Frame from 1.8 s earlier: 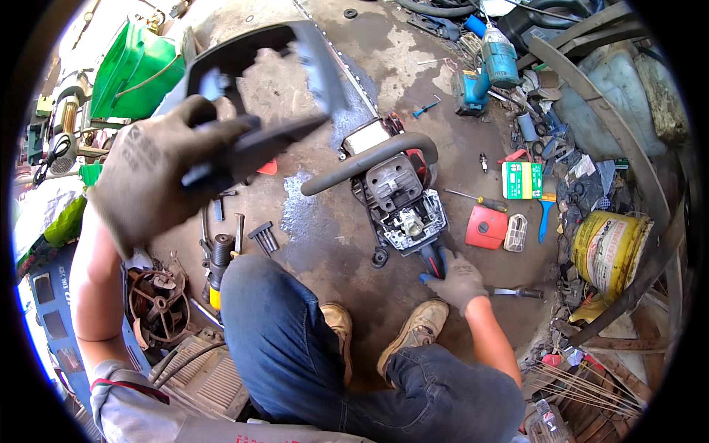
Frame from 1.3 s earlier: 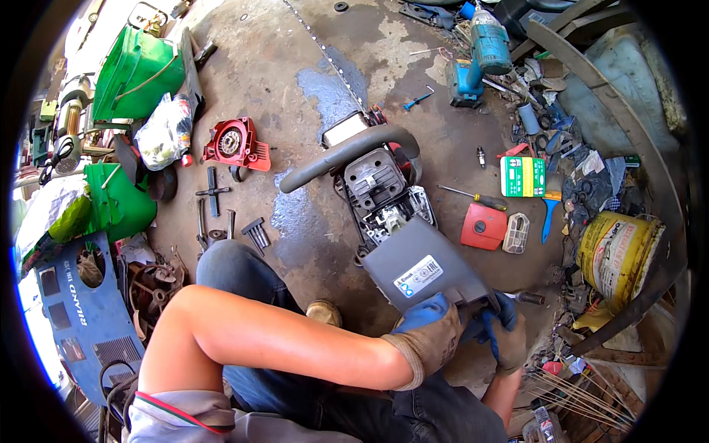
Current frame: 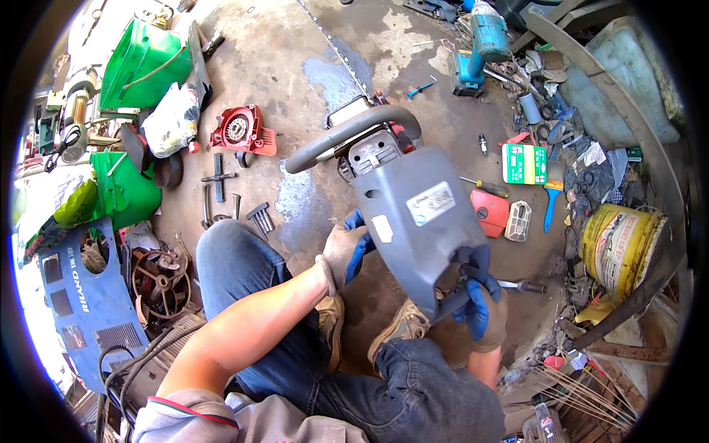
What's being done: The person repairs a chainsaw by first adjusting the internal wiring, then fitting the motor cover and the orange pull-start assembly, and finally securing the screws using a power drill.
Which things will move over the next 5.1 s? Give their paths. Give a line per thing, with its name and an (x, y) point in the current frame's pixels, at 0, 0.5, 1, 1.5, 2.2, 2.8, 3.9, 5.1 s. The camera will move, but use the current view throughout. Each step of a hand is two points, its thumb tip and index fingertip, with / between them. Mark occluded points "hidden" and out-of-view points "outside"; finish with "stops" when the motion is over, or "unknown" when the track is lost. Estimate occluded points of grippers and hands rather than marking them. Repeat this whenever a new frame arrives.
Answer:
grey plastic motor cover: (421, 227) (389, 202) (374, 171) (372, 169) (375, 171) (372, 169) (367, 183) (331, 204)
small blue choke lever: (419, 89) (419, 89) (419, 89) (419, 89) (419, 89) (419, 89) hidden (437, 187)
left hand: (375, 225)/(382, 212) (337, 194)/(368, 195) (334, 191)/(373, 196) (337, 194)/(370, 202) (342, 196)/(370, 199) (360, 197)/(364, 191) (363, 223)/(369, 213) (326, 222)/(332, 213)
right hand: (476, 282)/(466, 270) (446, 248)/(442, 240) (425, 212)/(419, 204) (423, 211)/(419, 199) (426, 222)/(424, 206) (424, 219)/(425, 200) (413, 101)/(413, 94) (442, 210)/(444, 205)

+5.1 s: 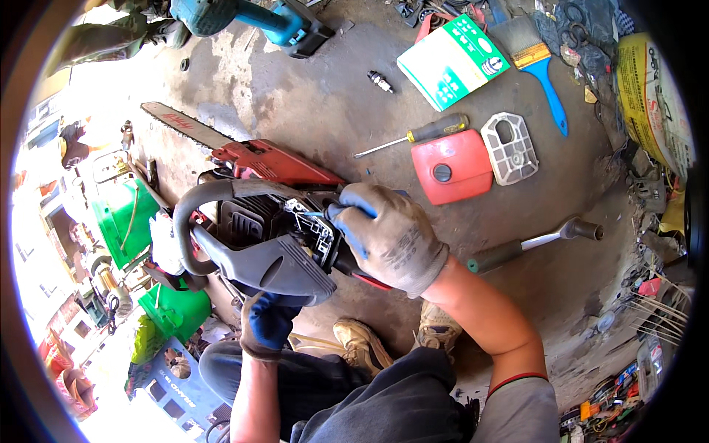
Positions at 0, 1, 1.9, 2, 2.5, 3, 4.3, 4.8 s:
grey plastic motor cover: (271, 266) (278, 266) (281, 259) (281, 259) (284, 257) (284, 257) (263, 226) (263, 220)
small blue choke lever: (314, 214) (307, 220) (309, 236) (308, 236) (311, 248) (322, 247) hidden hidden
left hand: (269, 288)/(283, 268) (275, 285)/(288, 265) (289, 288)/(296, 273) (287, 286)/(296, 272) (284, 285)/(298, 275) (286, 283)/(297, 276) (280, 270)/(284, 255) (285, 268)/(288, 249)
right hand: (350, 229)/(348, 221) (339, 239)/(326, 226) (347, 252)/(337, 233) (346, 248)/(337, 225) (335, 242)/(343, 204) (338, 244)/(350, 202) (337, 262)/(338, 223) (321, 274)/(327, 253)

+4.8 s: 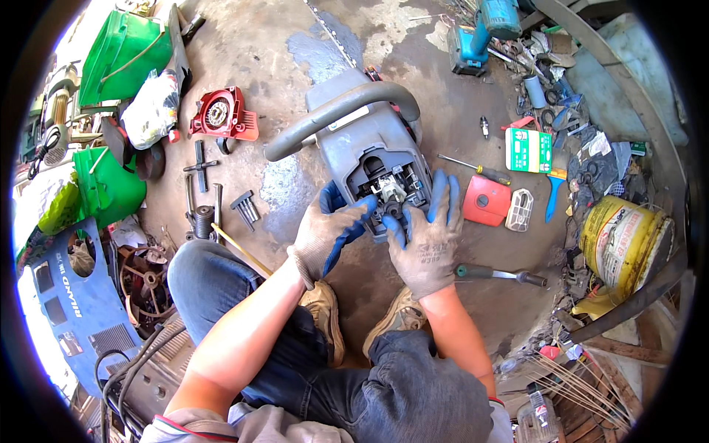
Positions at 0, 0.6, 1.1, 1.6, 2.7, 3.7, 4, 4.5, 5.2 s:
left hand: (370, 201)/(362, 187) (369, 199)/(364, 179) (364, 203)/(356, 175) (373, 201)/(366, 184) (349, 181)/(331, 157) (333, 180)/(330, 163) (328, 179)/(325, 161) (327, 184)/(324, 164) (334, 183)/(333, 164)
right hand: (391, 223)/(409, 208) (397, 214)/(397, 202) (396, 199)/(395, 188) (426, 185)/(438, 142) (396, 213)/(399, 184) (378, 245)/(398, 231) (370, 218)/(379, 207) (356, 249)/(378, 206) (366, 233)/(369, 206)

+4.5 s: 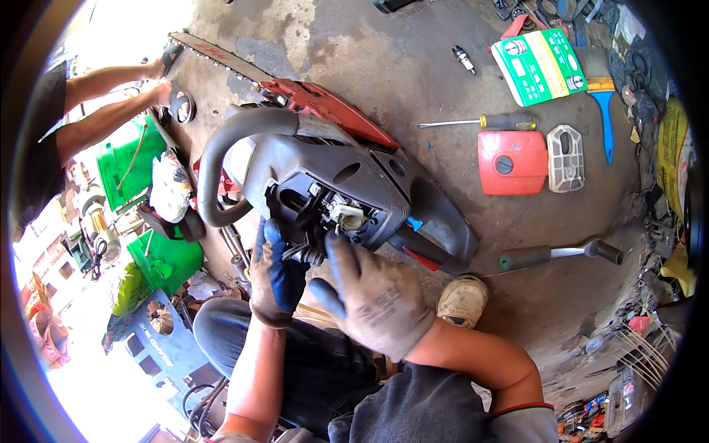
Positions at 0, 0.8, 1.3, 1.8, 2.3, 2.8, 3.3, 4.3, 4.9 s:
grey plastic motor cover: (316, 177) (309, 177) (312, 173) (311, 175) (315, 172) (314, 175) (315, 174) (305, 163) (306, 168)
left hand: (275, 229)/(282, 200) (284, 224)/(288, 197) (287, 223)/(299, 201) (279, 223)/(298, 192) (267, 218)/(287, 179) (280, 221)/(300, 185) (290, 224)/(303, 184) (289, 208)/(308, 181) (308, 222)/(300, 235)
right hand: (322, 289)/(336, 234) (338, 264)/(331, 234) (335, 271)/(337, 231) (357, 271)/(338, 235) (346, 265)/(331, 221) (344, 262)/(334, 229) (341, 273)/(335, 245) (336, 250)/(308, 210) (429, 226)/(431, 178)

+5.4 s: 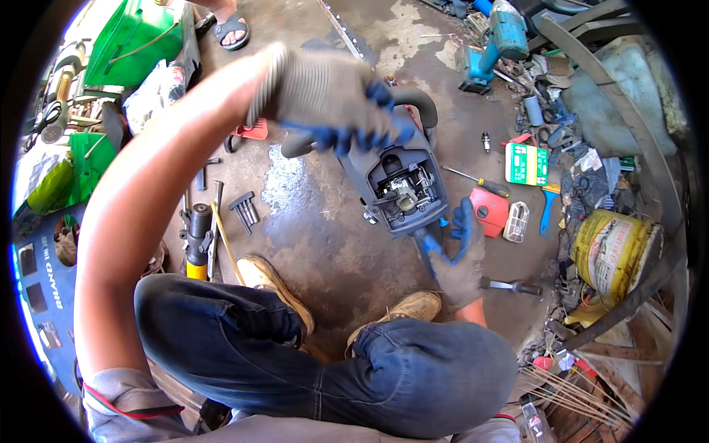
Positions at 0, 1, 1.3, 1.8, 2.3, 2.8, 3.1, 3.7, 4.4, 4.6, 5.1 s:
chainsaw: (393, 166) (393, 166) (393, 166) (393, 166) (393, 166) (393, 166) (393, 166) (399, 145) (396, 160) (411, 161) (424, 164)
teal cordless drill: (496, 44) (496, 44) (496, 44) (543, 76) (526, 293) (546, 306) (538, 336) (526, 350) stops
left hand: (405, 134)/(378, 145) (216, 32)/(217, 44) (311, 77)/(313, 60) (359, 134)/(366, 89) (431, 206)/(467, 181) (317, 117)/(319, 70) (289, 117)/(280, 92) (350, 144)/(341, 138) (448, 96)/(427, 86) (469, 104)/(461, 89) (243, 51)/(233, 57)
right hand: (427, 241)/(467, 201) (468, 268)/(481, 258) (502, 95)/(523, 89) (543, 71)/(534, 68) (513, 312)/(527, 280) (549, 299)/(551, 289) (545, 328)/(549, 320) (497, 345)/(500, 345) (418, 252)/(429, 236) (421, 252)/(428, 244) (431, 255)/(437, 247)

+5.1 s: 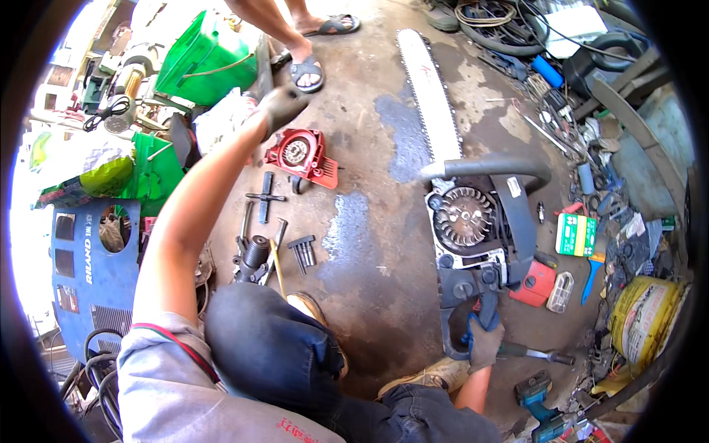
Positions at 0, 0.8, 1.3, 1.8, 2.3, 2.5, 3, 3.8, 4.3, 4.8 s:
orange-red pull-start assembly: (300, 156) (284, 146) (380, 306) (468, 302) (468, 221) (467, 221) (495, 247) (529, 232) (545, 231) (540, 226)
left hand: (310, 99)/(299, 102) (279, 161)/(282, 156) (359, 266)/(361, 259) (462, 271)/(493, 253) (433, 311)/(465, 294) (434, 287)/(458, 263) (481, 274)/(501, 205) (483, 272)/(492, 203) stops
right hand: (471, 317)/(478, 310) (473, 317)/(482, 308) (440, 324)/(452, 279) (487, 317)/(493, 299) (503, 264)/(506, 249) (503, 272)/(514, 253) (503, 233)/(504, 216) (499, 229)/(507, 217) (497, 260)/(513, 198) (497, 256)/(521, 205)

